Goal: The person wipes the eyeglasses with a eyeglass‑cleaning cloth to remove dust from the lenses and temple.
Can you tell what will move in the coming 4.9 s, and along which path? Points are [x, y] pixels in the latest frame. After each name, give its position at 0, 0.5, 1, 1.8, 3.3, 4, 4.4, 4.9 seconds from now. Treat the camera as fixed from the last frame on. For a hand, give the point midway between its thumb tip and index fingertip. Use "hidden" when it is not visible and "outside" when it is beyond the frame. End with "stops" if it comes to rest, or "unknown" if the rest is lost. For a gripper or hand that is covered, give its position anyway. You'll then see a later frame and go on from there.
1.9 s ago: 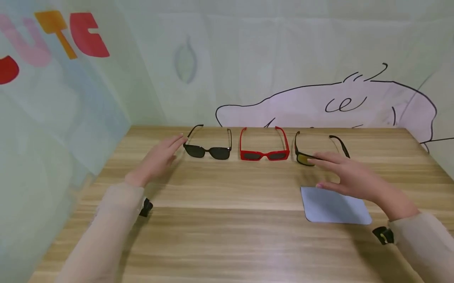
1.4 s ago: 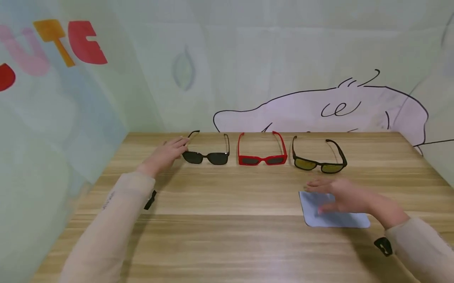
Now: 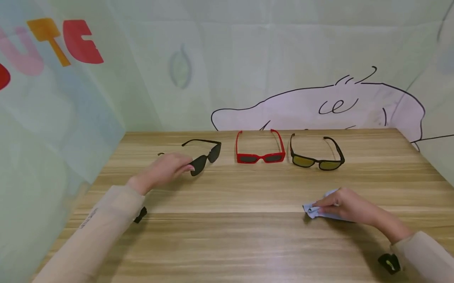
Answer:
black sunglasses with dark lenses: [206, 157] [241, 151] [279, 144] [283, 155] [289, 159] [298, 164] [291, 155] [287, 165]
light blue cleaning cloth: [323, 208] [304, 165] [276, 155] [285, 169] [295, 177] [293, 173] [293, 175] [284, 182]
left hand: [182, 169] [210, 166] [243, 166] [242, 173] [251, 166] [268, 176] [252, 166] [263, 172]
right hand: [306, 209] [300, 162] [249, 166] [268, 179] [279, 184] [277, 172] [277, 179] [263, 192]

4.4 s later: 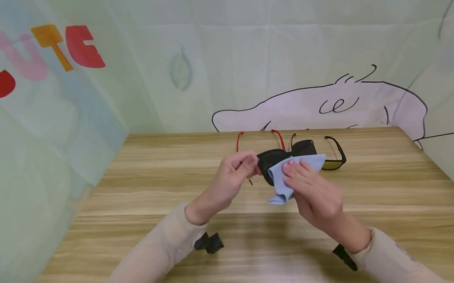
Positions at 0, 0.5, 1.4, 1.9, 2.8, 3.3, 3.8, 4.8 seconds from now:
black sunglasses with dark lenses: [291, 154] [287, 164] [282, 146] [290, 158] [278, 158] [282, 160] [281, 158] [284, 163]
light blue cleaning cloth: [292, 175] [283, 181] [305, 173] [304, 160] [306, 172] [297, 166] [305, 179] [296, 179]
left hand: [251, 166] [263, 172] [237, 163] [249, 176] [229, 173] [242, 178] [234, 176] [236, 176]
right hand: [277, 178] [263, 191] [298, 170] [299, 158] [300, 169] [290, 170] [299, 177] [290, 179]

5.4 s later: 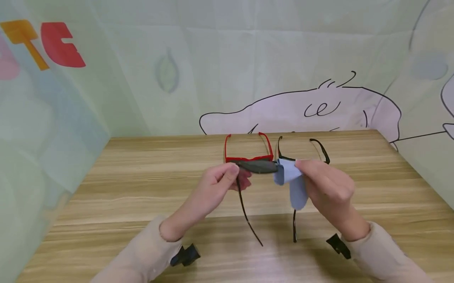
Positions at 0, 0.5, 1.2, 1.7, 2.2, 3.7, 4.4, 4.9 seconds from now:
black sunglasses with dark lenses: [275, 167] [270, 187] [240, 211] [246, 217] [254, 218] [246, 211] [256, 209] [240, 220]
light blue cleaning cloth: [293, 179] [299, 191] [290, 178] [245, 200] [241, 201] [242, 198] [242, 187] [236, 206]
left hand: [236, 172] [240, 183] [228, 162] [237, 160] [242, 163] [230, 157] [235, 162] [236, 160]
right hand: [290, 165] [278, 175] [276, 170] [246, 197] [243, 199] [243, 196] [244, 189] [236, 207]

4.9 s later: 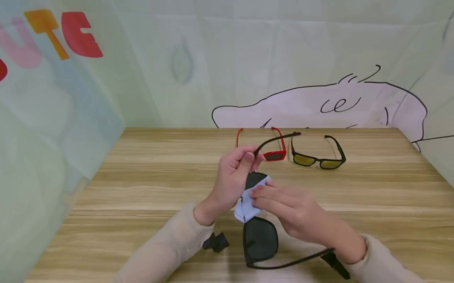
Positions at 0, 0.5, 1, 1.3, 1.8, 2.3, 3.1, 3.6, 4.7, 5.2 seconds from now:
black sunglasses with dark lenses: [254, 215] [249, 217] [248, 220] [243, 213] [250, 213] [245, 210] [245, 185] [241, 177] [230, 171] [241, 180]
light blue cleaning cloth: [250, 201] [249, 210] [254, 192] [250, 194] [248, 200] [248, 190] [244, 203] [251, 197] [247, 197] [241, 195]
left hand: [251, 154] [250, 156] [253, 162] [247, 155] [247, 153] [246, 153] [234, 129] [225, 125] [205, 119] [214, 126]
right hand: [250, 202] [247, 212] [248, 192] [250, 195] [241, 202] [248, 184] [243, 204] [251, 199] [248, 199] [239, 200]

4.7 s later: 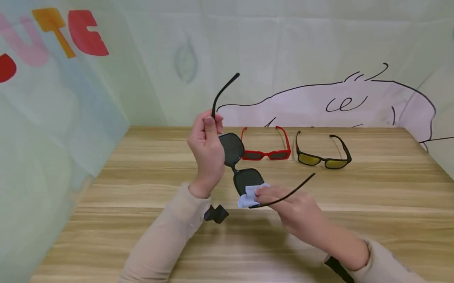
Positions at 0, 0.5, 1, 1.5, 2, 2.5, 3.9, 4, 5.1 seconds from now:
black sunglasses with dark lenses: [235, 169] [247, 178] [240, 173] [236, 172] [240, 170] [240, 170] [239, 176] [241, 177] [236, 183]
light blue cleaning cloth: [253, 196] [246, 193] [251, 205] [256, 196] [272, 184] [275, 205] hidden hidden [311, 162]
left hand: [211, 117] [220, 123] [215, 123] [214, 123] [219, 120] [220, 120] [218, 123] [220, 122] [223, 136]
right hand: [253, 197] [244, 198] [252, 205] [259, 193] [268, 173] [265, 187] unknown

